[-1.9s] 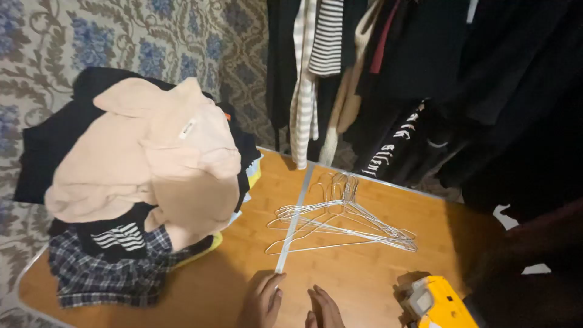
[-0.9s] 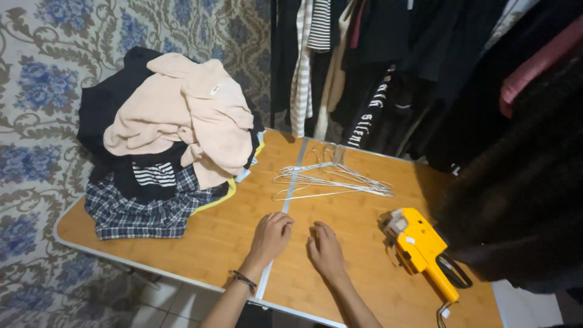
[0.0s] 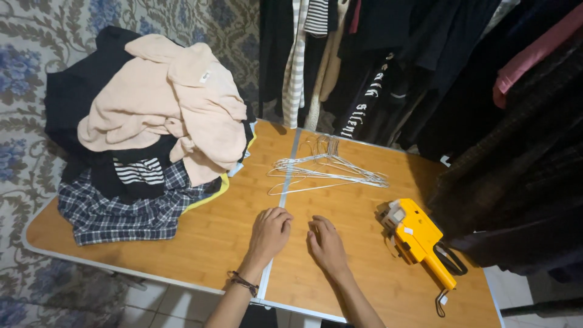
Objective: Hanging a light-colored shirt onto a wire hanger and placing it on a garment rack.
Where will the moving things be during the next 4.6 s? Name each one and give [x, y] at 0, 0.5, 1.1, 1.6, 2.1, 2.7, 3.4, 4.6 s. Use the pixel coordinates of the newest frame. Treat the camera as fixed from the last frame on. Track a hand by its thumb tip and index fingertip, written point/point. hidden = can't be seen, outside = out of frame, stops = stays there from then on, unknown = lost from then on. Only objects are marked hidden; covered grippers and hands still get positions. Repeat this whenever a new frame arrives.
light peach button-up shirt: [171, 102] [171, 102] [171, 102] [179, 99] [184, 94] [190, 76] [304, 243] [283, 183]
left hand: [288, 221]/[290, 219] [288, 219]/[290, 218] [271, 189]/[273, 180] [220, 118]/[208, 100] [211, 117]/[204, 102] [152, 16]/outside [322, 192]/[339, 193] [208, 110]/[239, 95]
right hand: [311, 231]/[312, 223] [311, 232]/[312, 221] [311, 231]/[312, 223] [312, 231]/[312, 224] [314, 230]/[313, 227] [316, 230]/[314, 225] [319, 230]/[329, 211] [352, 204]/[345, 193]

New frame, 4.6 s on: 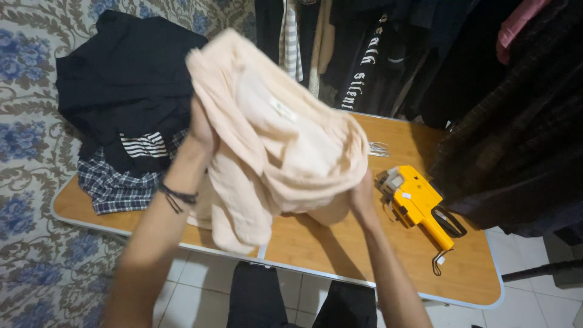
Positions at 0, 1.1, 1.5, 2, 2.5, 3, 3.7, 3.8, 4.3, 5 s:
light peach button-up shirt: [278, 150] [309, 236] [303, 237] [302, 248] [308, 303] [310, 254] [312, 247] stops
left hand: [195, 79]/[226, 63] [201, 229]/[217, 212] [225, 217]/[233, 209] [286, 235]/[277, 202] [273, 282]/[279, 250] [226, 204]/[227, 192] [254, 187]/[248, 166] [257, 189]/[249, 164] [297, 205]/[286, 180] [277, 196]/[273, 175]
right hand: [348, 168]/[342, 159] [456, 308]/[442, 292] [391, 247]/[386, 247] [329, 257]/[337, 231] [358, 304]/[349, 291] [395, 216]/[393, 201] [377, 217]/[387, 205] [377, 218]/[387, 201] [337, 213]/[348, 194] [334, 213]/[352, 193]

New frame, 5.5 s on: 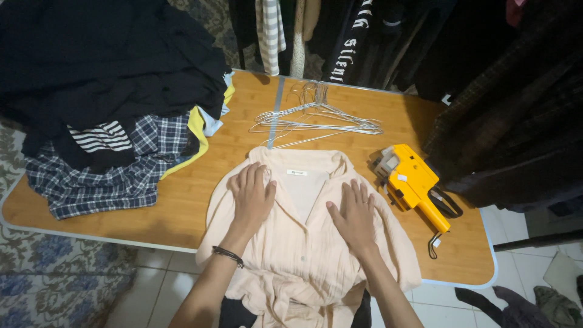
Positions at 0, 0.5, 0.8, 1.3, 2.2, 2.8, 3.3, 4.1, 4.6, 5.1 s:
yellow price label gun: [410, 177] [410, 177] [410, 177] [410, 177] [410, 177] [410, 177] [409, 179] [411, 174] [370, 190] [343, 205]
left hand: [273, 184]/[264, 168] [275, 186]/[270, 173] [274, 185]/[270, 174] [279, 189]/[278, 180] [283, 192]/[284, 182] [291, 197]/[291, 190] [291, 195]/[291, 190] [290, 194]/[291, 190] [288, 194]/[288, 188] [290, 188]/[310, 195]
right hand: [329, 205]/[346, 186] [334, 185]/[333, 177] [347, 178]/[344, 179] [334, 180]/[342, 185] [330, 195]/[331, 187] [336, 200]/[338, 195] [419, 207]/[436, 187] [417, 200]/[433, 186] [387, 212]/[390, 202] [371, 239]/[365, 217]

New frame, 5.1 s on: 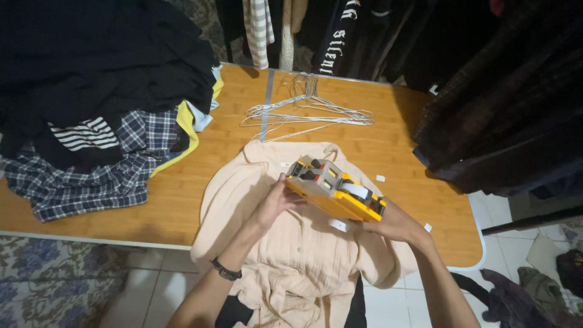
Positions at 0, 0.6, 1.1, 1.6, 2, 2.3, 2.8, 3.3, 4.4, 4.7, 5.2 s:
yellow price label gun: [335, 191] [357, 169] [346, 186] [354, 187] [352, 193] [359, 194] [352, 206] [327, 210] [322, 214] stops
white label paper scrap: [338, 224] [340, 212] [337, 236] hidden hidden hidden [280, 254] hidden hidden hidden hidden
left hand: [282, 177]/[302, 184] [339, 233]/[343, 219] [323, 233]/[326, 230] [343, 265]/[347, 257] [338, 280]/[345, 272] [343, 295]/[352, 286] [293, 247]/[292, 247] [278, 190]/[294, 187] [287, 210]/[282, 205] [284, 209]/[283, 204] [281, 208]/[281, 204]
right hand: [363, 225]/[357, 203] [364, 211]/[361, 198] [356, 222]/[361, 200] [364, 224]/[377, 201] [362, 229]/[366, 205] [367, 230]/[372, 211] [365, 236]/[370, 214] [367, 230]/[357, 216] [341, 236]/[348, 220] [340, 237]/[344, 219] [340, 238]/[339, 218]

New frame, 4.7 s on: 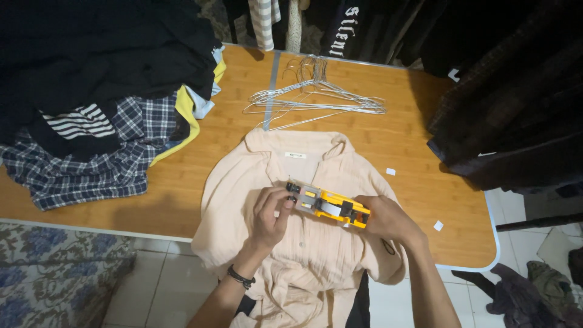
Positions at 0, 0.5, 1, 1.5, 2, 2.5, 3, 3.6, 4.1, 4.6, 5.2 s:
left hand: [290, 200]/[289, 195] [286, 200]/[287, 195] [286, 200]/[285, 198] [286, 200]/[286, 198] [283, 202]/[285, 198] [284, 201]/[284, 199] [287, 204]/[285, 198] [288, 200]/[286, 197] [287, 202]/[285, 206] stops

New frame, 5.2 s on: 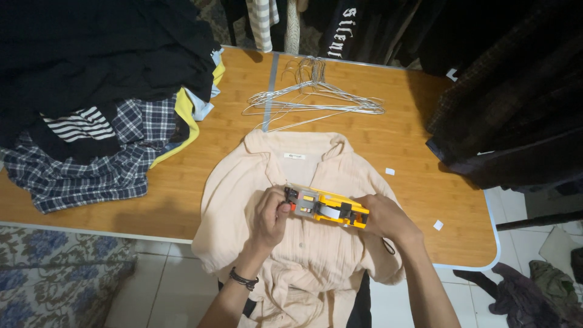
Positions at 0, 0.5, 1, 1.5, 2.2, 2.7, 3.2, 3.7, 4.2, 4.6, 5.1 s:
left hand: [288, 204]/[283, 206] [285, 205]/[281, 197] [285, 204]/[282, 201] [287, 204]/[285, 203] [289, 204]/[286, 203] [293, 205]/[287, 203] [291, 203]/[289, 198] stops
right hand: [348, 228]/[353, 209] [348, 227]/[352, 211] [348, 227]/[352, 210] [344, 226]/[352, 212] [346, 227]/[350, 209] [348, 225]/[350, 208] [349, 227]/[353, 209] [349, 229]/[354, 211] [347, 227]/[353, 211] [346, 226]/[353, 212] [359, 232]/[367, 218]

